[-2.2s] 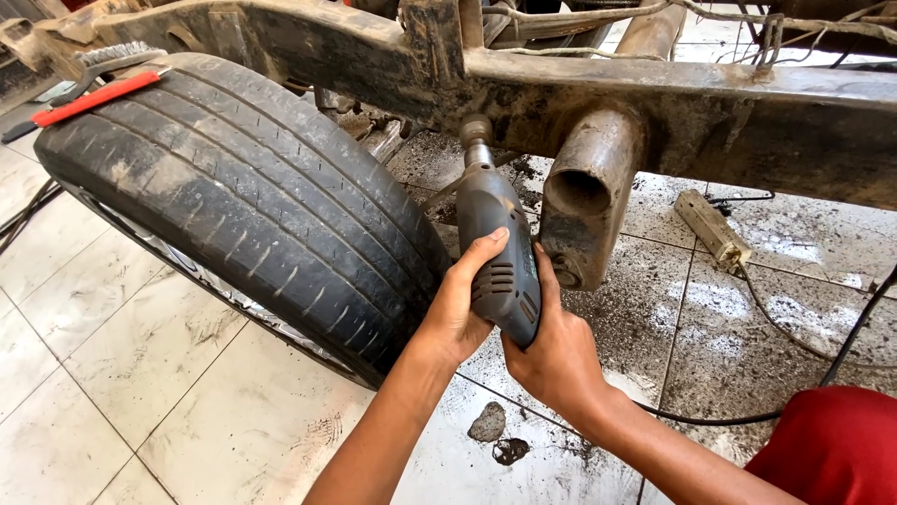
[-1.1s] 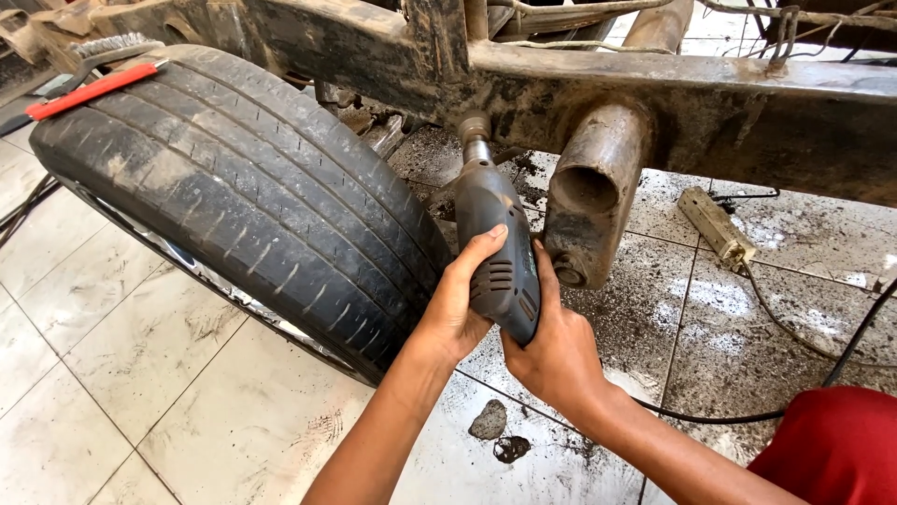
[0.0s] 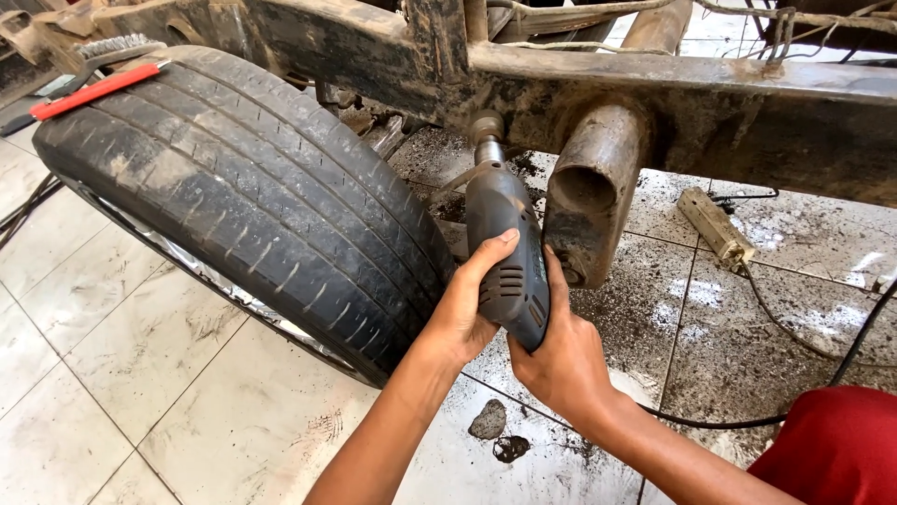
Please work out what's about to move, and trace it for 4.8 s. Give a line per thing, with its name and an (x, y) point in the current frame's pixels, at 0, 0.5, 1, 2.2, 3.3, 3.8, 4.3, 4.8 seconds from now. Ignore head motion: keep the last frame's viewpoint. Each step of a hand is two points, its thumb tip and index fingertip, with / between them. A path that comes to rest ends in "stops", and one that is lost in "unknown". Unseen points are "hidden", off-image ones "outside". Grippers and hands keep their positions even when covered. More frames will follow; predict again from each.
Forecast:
gray corded drill with wire brush attachment: (502, 226) (500, 227) (496, 227) (491, 222) (491, 225) (507, 212) (516, 248) (532, 242)
left hand: (505, 235)/(525, 247) (502, 239)/(525, 251) (498, 238)/(520, 252) (493, 231)/(520, 238) (496, 234)/(522, 243) (521, 227)/(542, 244) (529, 260)/(548, 258) (537, 254)/(563, 255)
right hand: (520, 336)/(559, 244) (518, 336)/(556, 245) (517, 337)/(555, 249) (516, 332)/(547, 237) (518, 337)/(547, 237) (514, 334)/(558, 227) (539, 357)/(540, 326) (547, 343)/(549, 322)

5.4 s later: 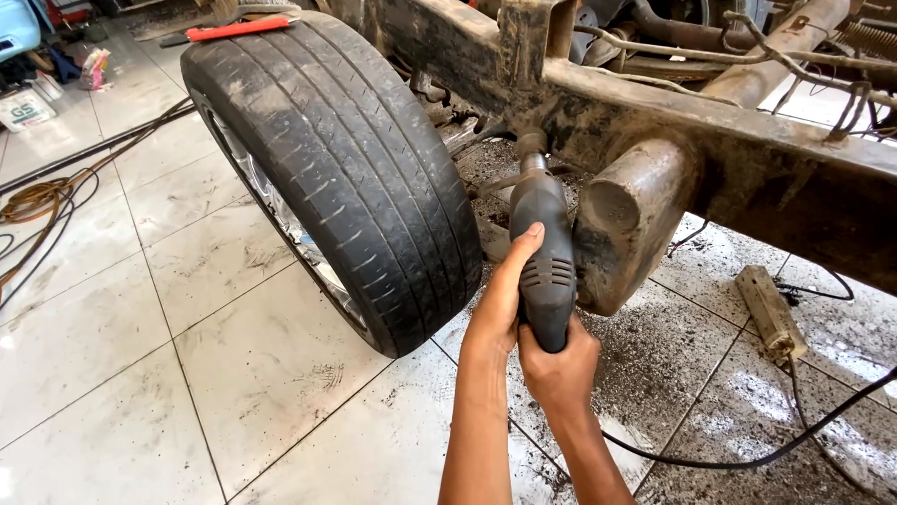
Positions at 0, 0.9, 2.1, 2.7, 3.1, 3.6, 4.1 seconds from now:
gray corded drill with wire brush attachment: (541, 227) (539, 224) (536, 213) stops
left hand: (533, 229)/(561, 248) (530, 224)/(558, 247) (527, 217)/(558, 235) (519, 213)/(551, 231) stops
right hand: (527, 322)/(539, 310) (524, 320)/(533, 307) (521, 313)/(530, 302) (520, 307)/(529, 301) (520, 301)/(528, 292) (522, 304)/(533, 297) (522, 304)/(533, 303)

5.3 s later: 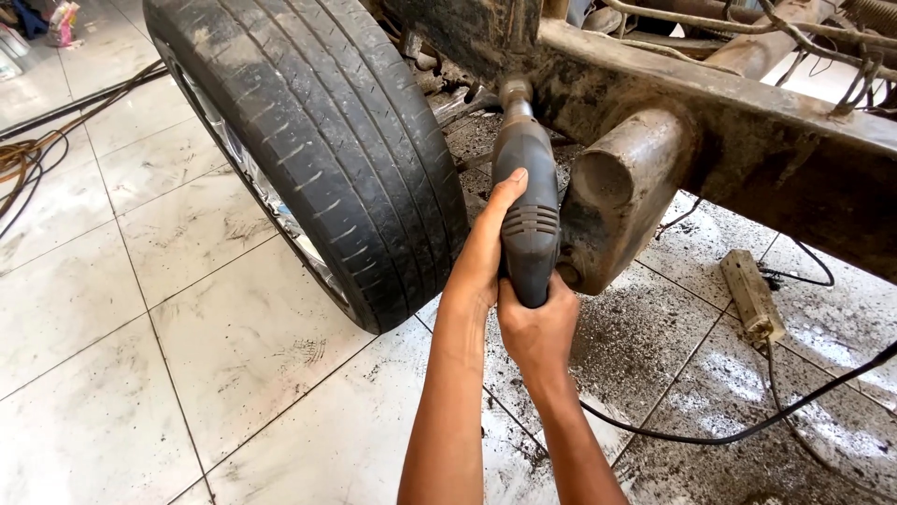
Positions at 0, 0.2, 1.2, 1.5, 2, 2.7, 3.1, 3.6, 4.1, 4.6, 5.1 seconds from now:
gray corded drill with wire brush attachment: (526, 174) (523, 176) (524, 183) (525, 191) (538, 210) (539, 201) (538, 199) (538, 197) (539, 195) (541, 194) (538, 187)
left hand: (516, 175)/(546, 201) (514, 177)/(544, 202) (515, 185)/(542, 207) (517, 192)/(543, 215) (528, 207)/(555, 236) (533, 202)/(558, 218) (532, 199)/(556, 225) (532, 196)/(557, 225) (533, 194)/(561, 223) (534, 195)/(560, 221) (532, 188)/(557, 199)
right hand: (505, 280)/(513, 278) (503, 279)/(511, 277) (506, 287)/(512, 284) (507, 295)/(513, 292) (513, 304)/(517, 312) (518, 303)/(521, 304) (518, 299)/(520, 308) (516, 297)/(517, 305) (517, 295)/(517, 302) stops

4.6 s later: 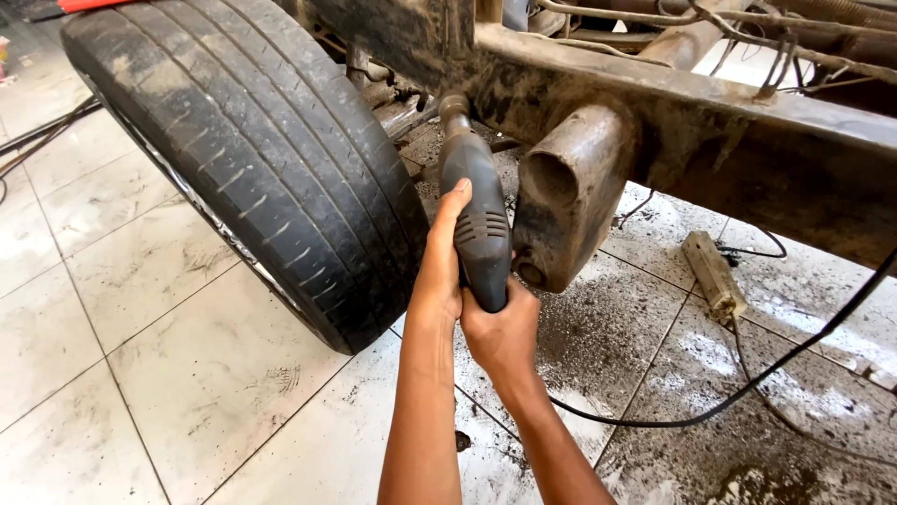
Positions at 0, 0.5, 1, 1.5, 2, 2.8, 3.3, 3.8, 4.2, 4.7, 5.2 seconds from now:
gray corded drill with wire brush attachment: (472, 185) (468, 179) (478, 189) (487, 195) (489, 199) (490, 195) (489, 207) (487, 210) (487, 214) (487, 214) (474, 208)
left hand: (461, 186)/(495, 209) (456, 180)/(489, 188) (466, 189)/(500, 203) (476, 196)/(509, 217) (480, 198)/(507, 215) (481, 196)/(508, 212) (481, 208)/(511, 229) (479, 212)/(509, 233) (475, 214)/(499, 228) (471, 215)/(497, 236) (452, 208)/(487, 233)
right hand: (467, 287)/(471, 294) (466, 284)/(469, 289) (473, 288)/(477, 293) (479, 295)/(481, 293) (477, 298)/(478, 295) (471, 294)/(474, 293) (465, 306)/(465, 308) (459, 307)/(457, 309) (450, 311)/(447, 310) (444, 310)/(441, 310) (433, 305)/(435, 309)

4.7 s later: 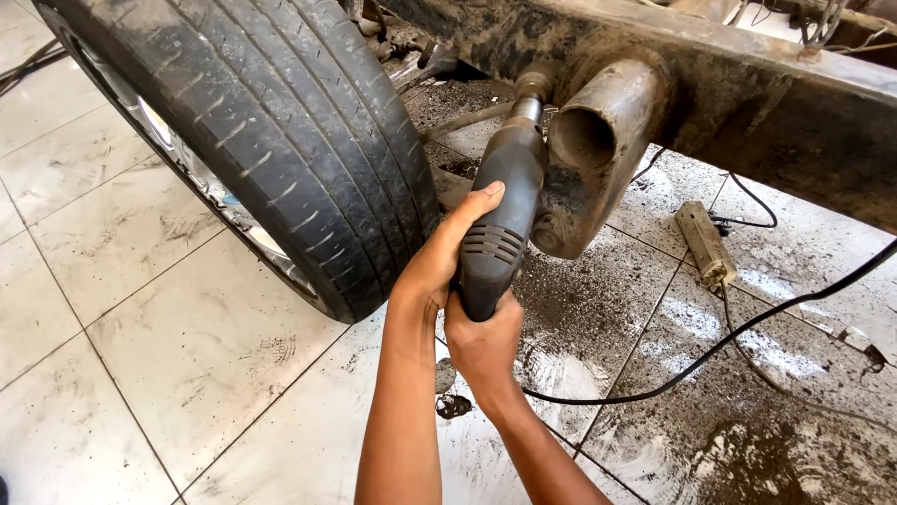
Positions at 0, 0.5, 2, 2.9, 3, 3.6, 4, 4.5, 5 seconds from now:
gray corded drill with wire brush attachment: (506, 189) (493, 182) (506, 120) (433, 155) (435, 154) (517, 164) (517, 156) (472, 142) (471, 138)
left hand: (493, 190)/(514, 214) (474, 181)/(504, 210) (493, 107)/(512, 140) (411, 148)/(437, 174) (408, 146)/(436, 163) (483, 160)/(527, 186) (484, 150)/(531, 175) (443, 136)/(491, 164) (443, 130)/(485, 156)
right hand: (454, 293)/(451, 293) (442, 288)/(443, 291) (438, 241)/(430, 243) (392, 270)/(391, 276) (394, 259)/(392, 262) (467, 285)/(464, 285) (474, 279)/(470, 286) (453, 256)/(456, 264) (452, 251)/(457, 257)

